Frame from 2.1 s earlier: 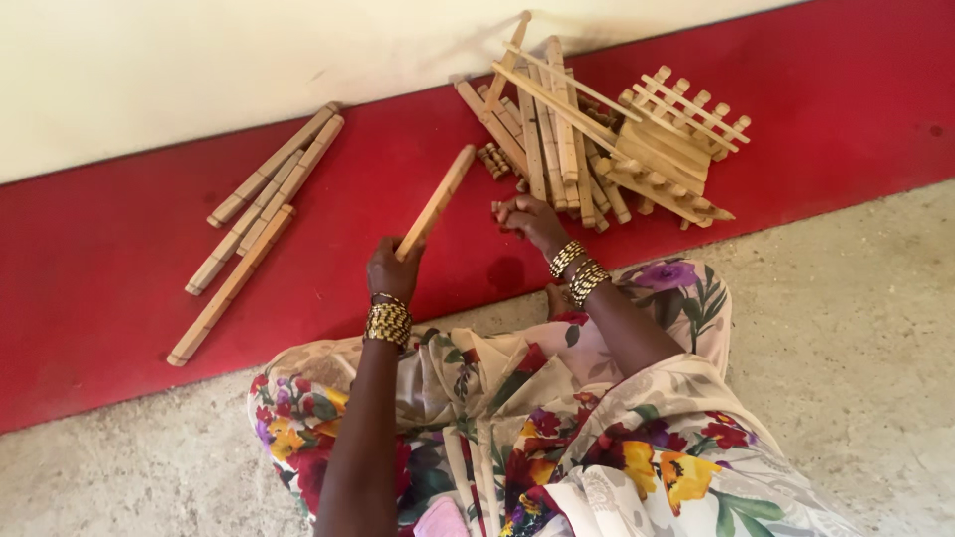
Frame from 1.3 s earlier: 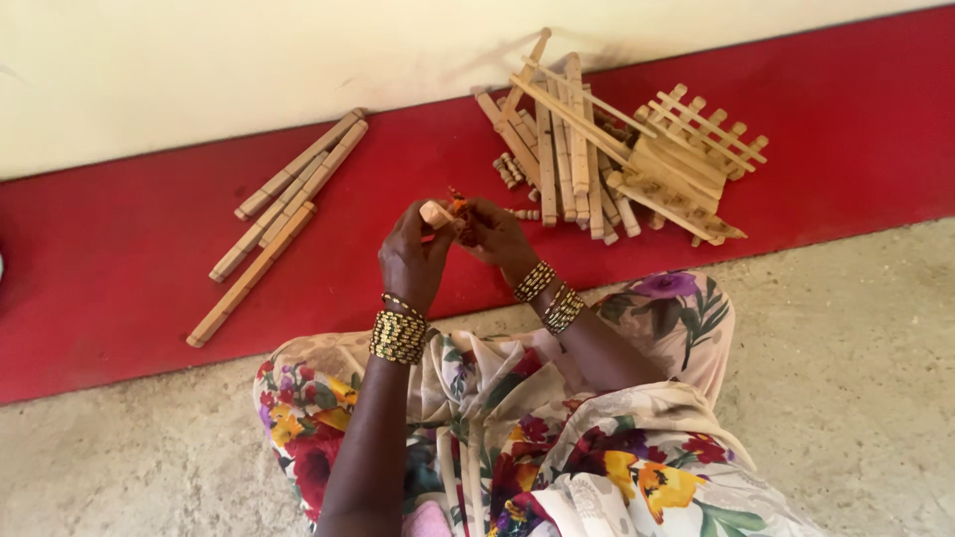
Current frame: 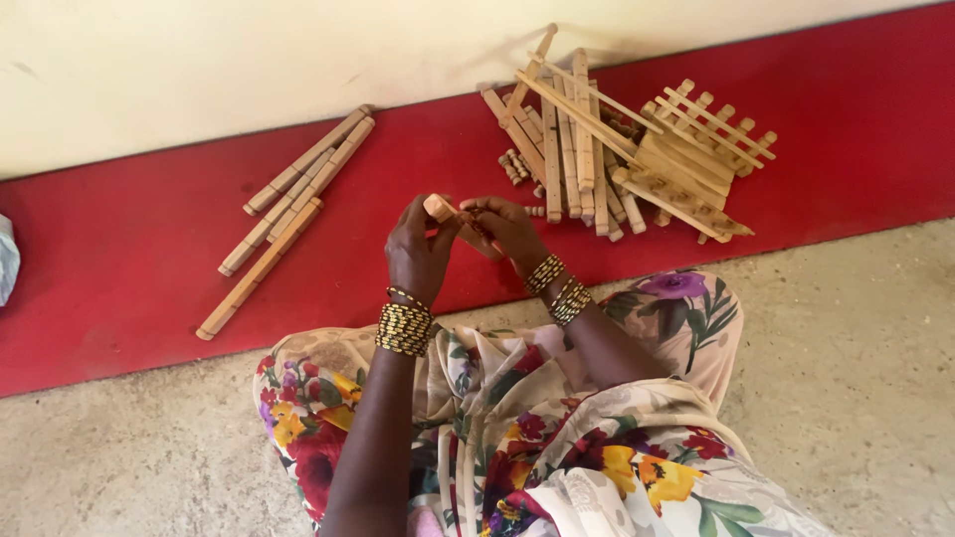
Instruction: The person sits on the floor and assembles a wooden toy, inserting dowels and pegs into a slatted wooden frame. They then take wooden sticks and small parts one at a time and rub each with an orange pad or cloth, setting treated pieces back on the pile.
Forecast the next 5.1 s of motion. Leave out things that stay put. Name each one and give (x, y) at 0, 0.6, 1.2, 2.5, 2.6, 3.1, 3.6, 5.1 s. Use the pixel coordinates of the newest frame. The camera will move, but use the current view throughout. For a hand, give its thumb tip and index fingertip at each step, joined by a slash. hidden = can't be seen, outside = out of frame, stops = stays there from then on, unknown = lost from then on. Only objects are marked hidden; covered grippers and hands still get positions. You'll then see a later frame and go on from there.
long wooden stick: (461, 225) (452, 221) (448, 222) (471, 225) (469, 225) (450, 198) (455, 222) (462, 238)
orange polishing cloth: (472, 221) (488, 228) hidden (462, 186) (474, 183) (458, 191) (479, 243) (446, 189)
left hand: (458, 214)/(443, 202) (455, 211)/(438, 200) (444, 207)/(429, 198) (469, 206)/(466, 182) (466, 205)/(461, 179) (444, 199)/(442, 162) (449, 195)/(435, 179) (446, 207)/(440, 182)
right hand: (476, 210)/(463, 204) (472, 229)/(466, 213) (470, 241)/(472, 205) (474, 196)/(462, 178) (474, 196)/(465, 178) (465, 217)/(464, 184) (462, 234)/(461, 221) (455, 202)/(446, 176)

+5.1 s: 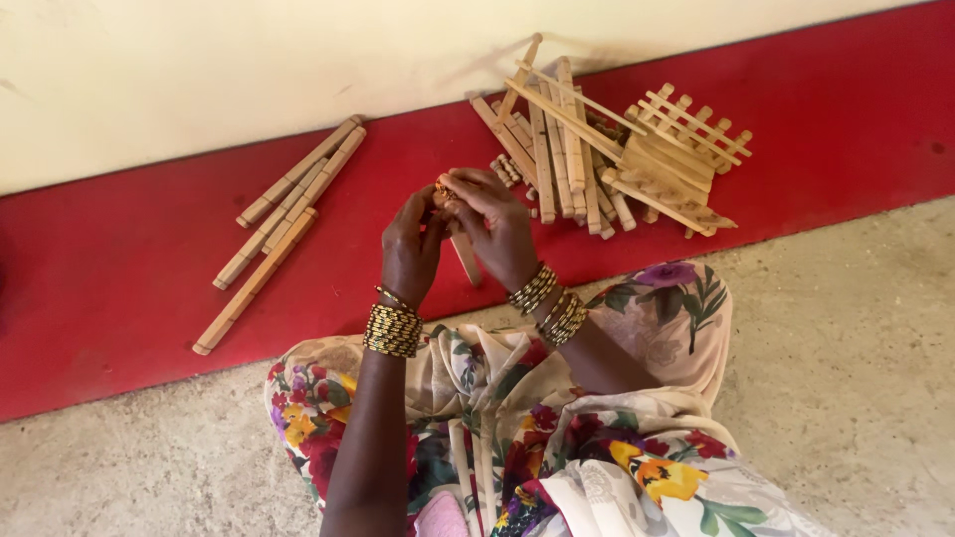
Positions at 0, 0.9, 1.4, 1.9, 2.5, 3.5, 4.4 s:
long wooden stick: (460, 242) (446, 234) (454, 235) (444, 225) (451, 236) (431, 227) (422, 225)
orange polishing cloth: (443, 194) (445, 208) (451, 212) (468, 240) (453, 211) (463, 246) (468, 267)
left hand: (442, 212)/(435, 187) (429, 203)/(425, 172) (437, 201)/(429, 178) (432, 202)/(421, 186) (441, 205)/(431, 179) (416, 203)/(406, 186) (457, 257)/(451, 252)
right hand: (451, 206)/(442, 181) (452, 226)/(449, 200) (464, 224)/(458, 199) (465, 238)/(462, 216) (455, 232)/(455, 204) (454, 257)/(452, 222) (454, 258)/(456, 241)

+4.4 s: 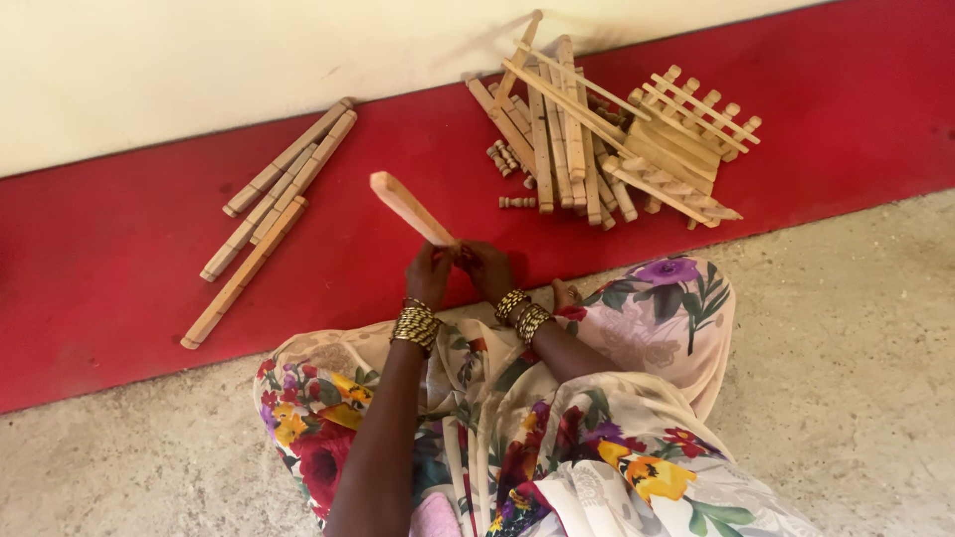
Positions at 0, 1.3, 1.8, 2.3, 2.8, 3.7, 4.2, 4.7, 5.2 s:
long wooden stick: (416, 213) (466, 220) (421, 242) (421, 235) (438, 235) (450, 239) (413, 212) (432, 229) (421, 224)
orange polishing cloth: (464, 257) (442, 240) (436, 240) (461, 249) (451, 225) (455, 194) (428, 212) (470, 250) (453, 230)
left hand: (452, 246)/(447, 240) (424, 239)/(409, 205) (413, 227)/(406, 214) (404, 216)/(392, 198) (418, 215)/(413, 183) (436, 216)/(422, 187) (411, 208)/(399, 182) (410, 205)/(398, 182) (404, 205)/(391, 182)
right hand: (449, 247)/(452, 230) (442, 245)/(435, 217) (440, 248)/(434, 222) (446, 245)/(443, 231) (443, 223)/(440, 201) (451, 202)/(446, 188) (432, 229)/(429, 203) (459, 237)/(459, 232) (448, 225)/(443, 222)

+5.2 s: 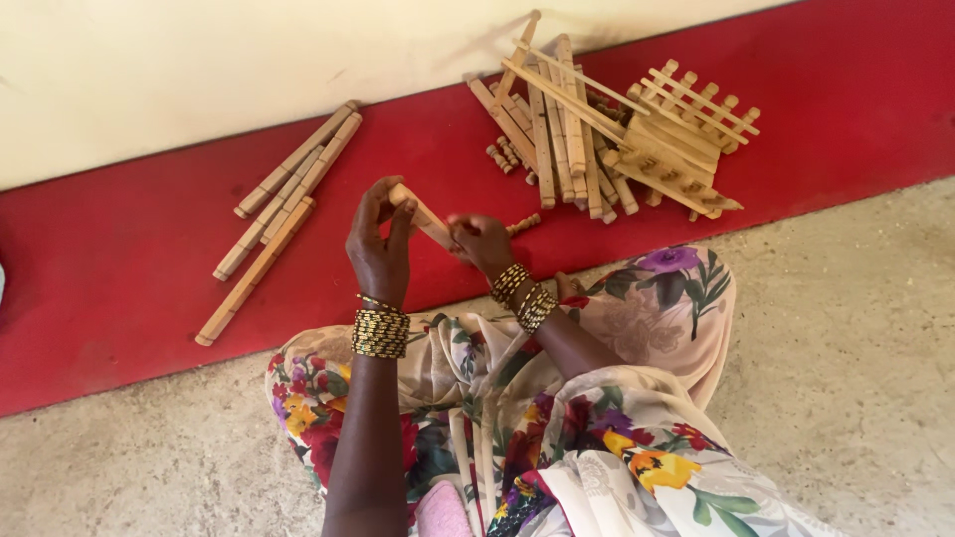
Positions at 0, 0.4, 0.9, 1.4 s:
orange polishing cloth: (458, 228) (438, 215) (446, 233) (464, 249)
right hand: (453, 223)/(448, 220) (441, 219)/(437, 202) (455, 227)/(444, 216) (454, 228)/(445, 226)

